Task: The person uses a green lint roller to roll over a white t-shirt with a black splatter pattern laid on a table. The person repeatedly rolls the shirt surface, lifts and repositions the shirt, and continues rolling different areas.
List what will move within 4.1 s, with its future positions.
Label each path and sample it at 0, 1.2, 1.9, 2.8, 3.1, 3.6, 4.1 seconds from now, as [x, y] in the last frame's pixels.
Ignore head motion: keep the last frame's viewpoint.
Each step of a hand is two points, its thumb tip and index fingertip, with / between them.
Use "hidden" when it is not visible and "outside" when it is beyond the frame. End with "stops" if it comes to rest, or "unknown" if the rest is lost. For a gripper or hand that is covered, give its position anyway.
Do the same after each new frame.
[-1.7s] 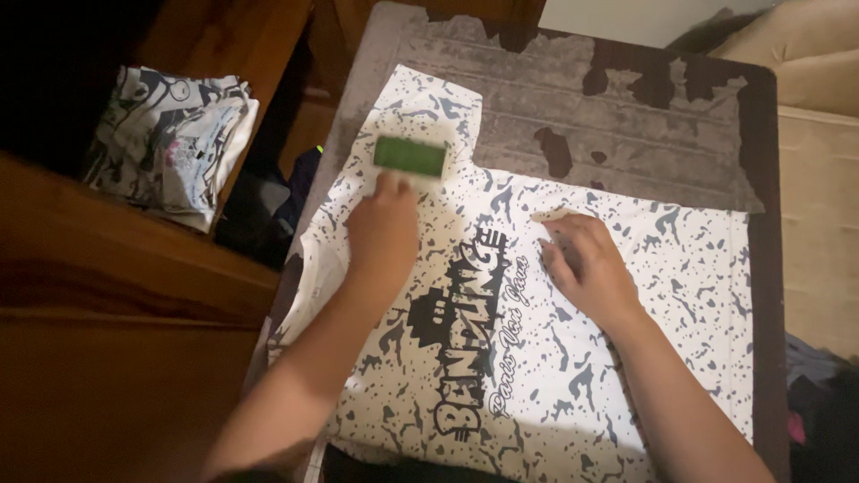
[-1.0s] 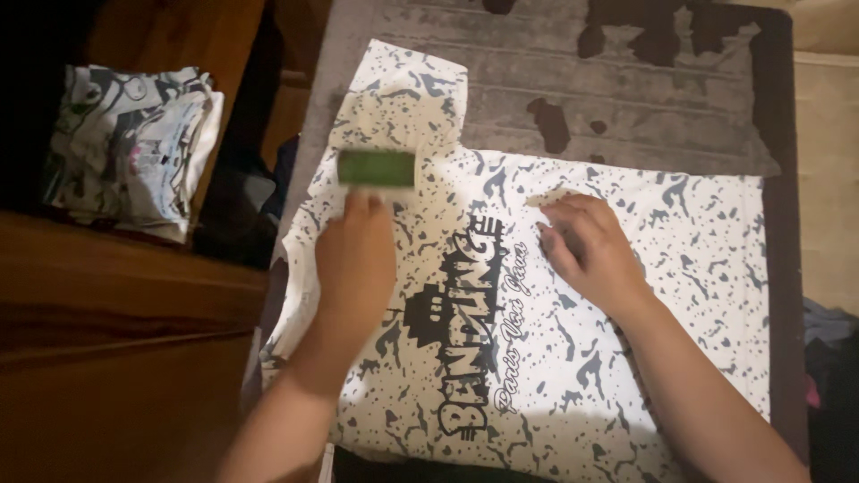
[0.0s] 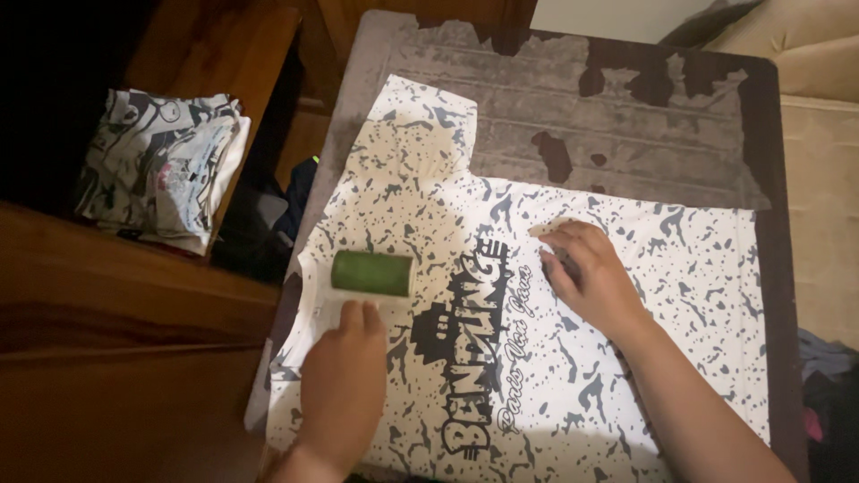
green lint roller with white handle: [370, 275] [344, 253] [403, 113] [358, 238] [372, 189] [338, 300] [373, 212]
left hand: [364, 336]/[362, 304] [329, 310]/[337, 297] [393, 154]/[393, 152] [345, 288]/[349, 274] [361, 230]/[364, 228] [333, 353]/[333, 331] [369, 256]/[370, 244]
right hand: [546, 261]/[546, 238] [548, 259]/[544, 239] [546, 262]/[542, 242] [547, 263]/[542, 249] [542, 286]/[540, 261] [580, 380]/[599, 341] [591, 400]/[610, 366]

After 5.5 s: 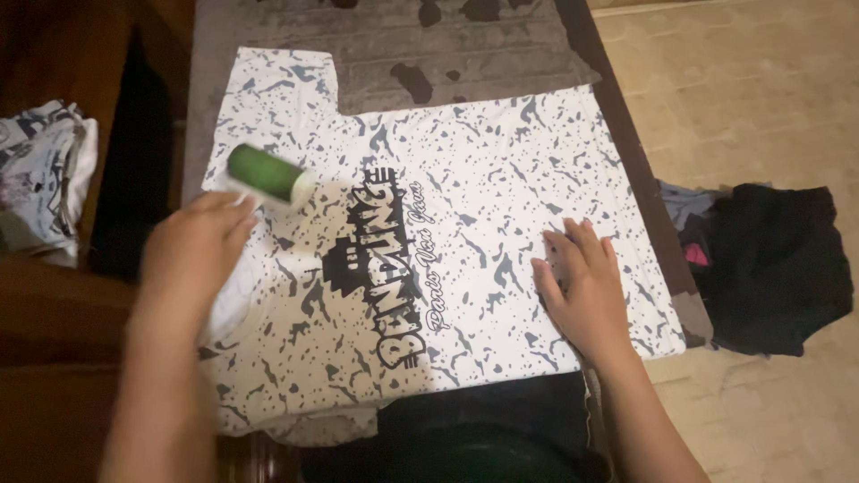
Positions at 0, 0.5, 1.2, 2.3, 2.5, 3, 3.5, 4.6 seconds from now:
green lint roller with white handle: [263, 176] [235, 217] [280, 167] [347, 157] [303, 238] [331, 223] [410, 125] [446, 125]
left hand: [252, 222]/[253, 207] [217, 268]/[213, 257] [279, 218]/[264, 215] [342, 191]/[334, 194] [294, 279]/[286, 287] [316, 261]/[314, 258] [404, 157]/[398, 153] [436, 165]/[426, 161]
right hand: [538, 264]/[549, 236] [535, 260]/[547, 232] [535, 263]/[546, 234] [542, 270]/[552, 241] [544, 269]/[553, 238] [547, 266]/[556, 237] [547, 269]/[558, 240] [580, 267]/[589, 242]

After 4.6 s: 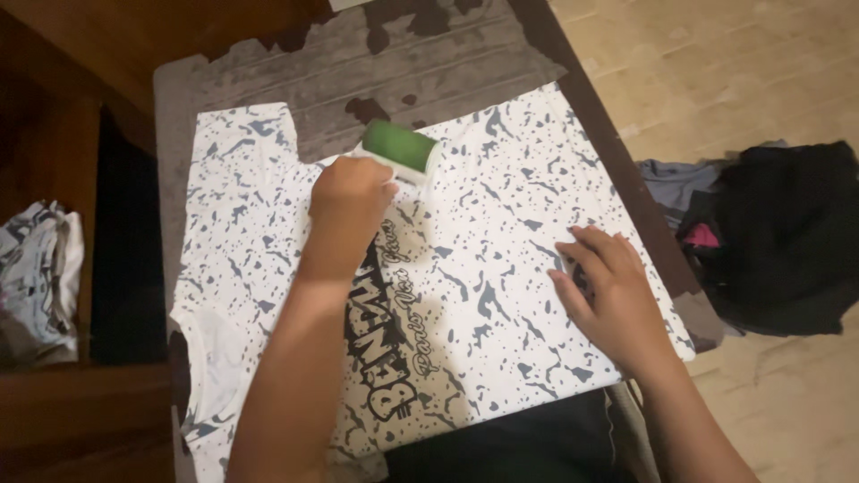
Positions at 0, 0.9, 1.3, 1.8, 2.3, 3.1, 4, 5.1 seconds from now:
green lint roller with white handle: [397, 148] [322, 287] [454, 129] [382, 221] [360, 256] [458, 192] [389, 134] [510, 115]
left hand: [394, 190]/[383, 188] [304, 335]/[307, 323] [443, 163]/[436, 158] [367, 256]/[366, 255] [336, 295]/[333, 294] [443, 224]/[436, 222] [351, 188]/[361, 175] [369, 193]/[349, 159]
right hand: [554, 277]/[560, 249] [554, 276]/[560, 246] [549, 280]/[553, 253] [552, 281]/[556, 256] [549, 284]/[555, 254] [554, 301]/[557, 266] [424, 188]/[403, 152] [522, 153]/[523, 130]

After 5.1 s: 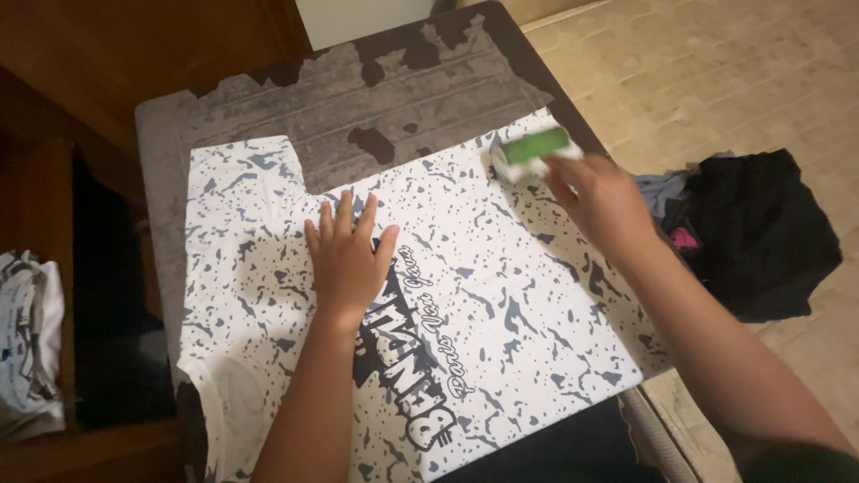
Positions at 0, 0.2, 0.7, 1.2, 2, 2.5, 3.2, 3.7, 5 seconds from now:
green lint roller with white handle: [534, 149] [519, 123] [628, 288] [544, 123] [632, 277] [565, 159] [630, 248] [612, 226] [602, 260]
right hand: [548, 183]/[548, 162] [532, 146]/[532, 127] [649, 341]/[649, 319] [553, 150]/[554, 139] [653, 329]/[656, 316] [577, 188]/[578, 180] [642, 289]/[650, 283] [625, 259]/[632, 254] [633, 299]/[636, 284]

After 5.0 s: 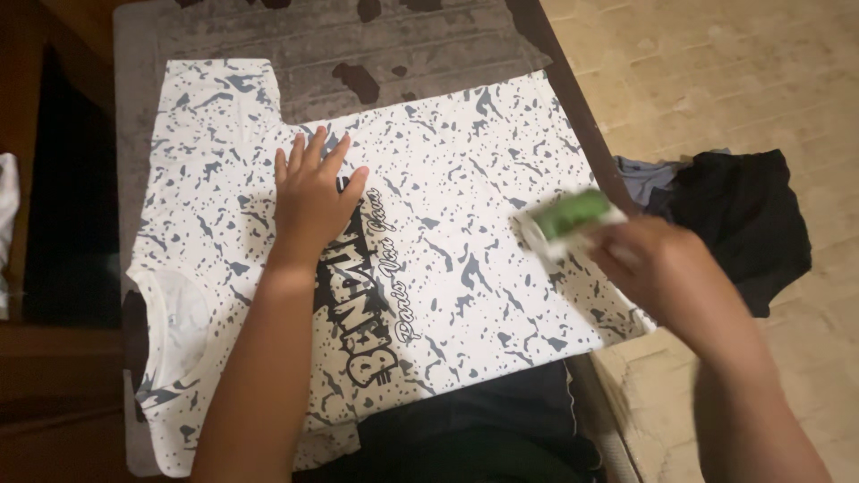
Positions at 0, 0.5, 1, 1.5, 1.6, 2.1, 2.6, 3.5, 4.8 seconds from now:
green lint roller with white handle: [568, 219] [536, 186] [502, 147] [563, 270] [533, 237] [443, 133] [555, 285] [499, 230] [536, 299]
left hand: [364, 173]/[345, 138] [364, 174]/[345, 140] [364, 177]/[346, 144] [314, 218]/[284, 186] [294, 238]/[258, 209] [276, 253]/[242, 221] [276, 247]/[243, 215] [277, 246]/[242, 214] [270, 251]/[236, 216]
right hand: [592, 258]/[597, 245] [553, 218]/[551, 202] [522, 182]/[525, 171] [598, 319]/[600, 298] [563, 284]/[563, 263] [460, 171]/[454, 154] [589, 339]/[587, 308] [532, 275]/[527, 257] [573, 351]/[563, 320]

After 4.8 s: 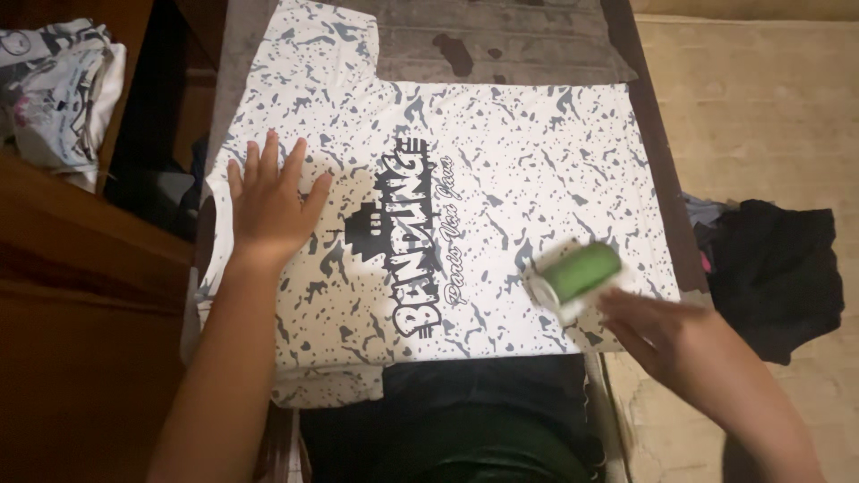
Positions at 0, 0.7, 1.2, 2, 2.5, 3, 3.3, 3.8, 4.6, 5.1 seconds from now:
green lint roller with white handle: [580, 274] [443, 92] [556, 229] [380, 283] [649, 252] [430, 265] [367, 305] [519, 264] [404, 234] [515, 229]
left hand: [329, 180]/[301, 141] [326, 185]/[295, 147] [324, 181]/[294, 144] [289, 259]/[266, 228] [294, 255]/[272, 225] [276, 258]/[262, 228] [248, 269]/[247, 233] [251, 267]/[237, 241] [260, 267]/[243, 242] [326, 180]/[315, 154]
right hand: [607, 327]/[603, 298] [457, 132]/[454, 126] [617, 249]/[649, 202] [434, 260]/[437, 242] [736, 244]/[763, 238] [485, 240]/[490, 230] [416, 272]/[420, 256] [590, 259]/[617, 239] [460, 216]/[476, 199] [564, 246]/[599, 217]

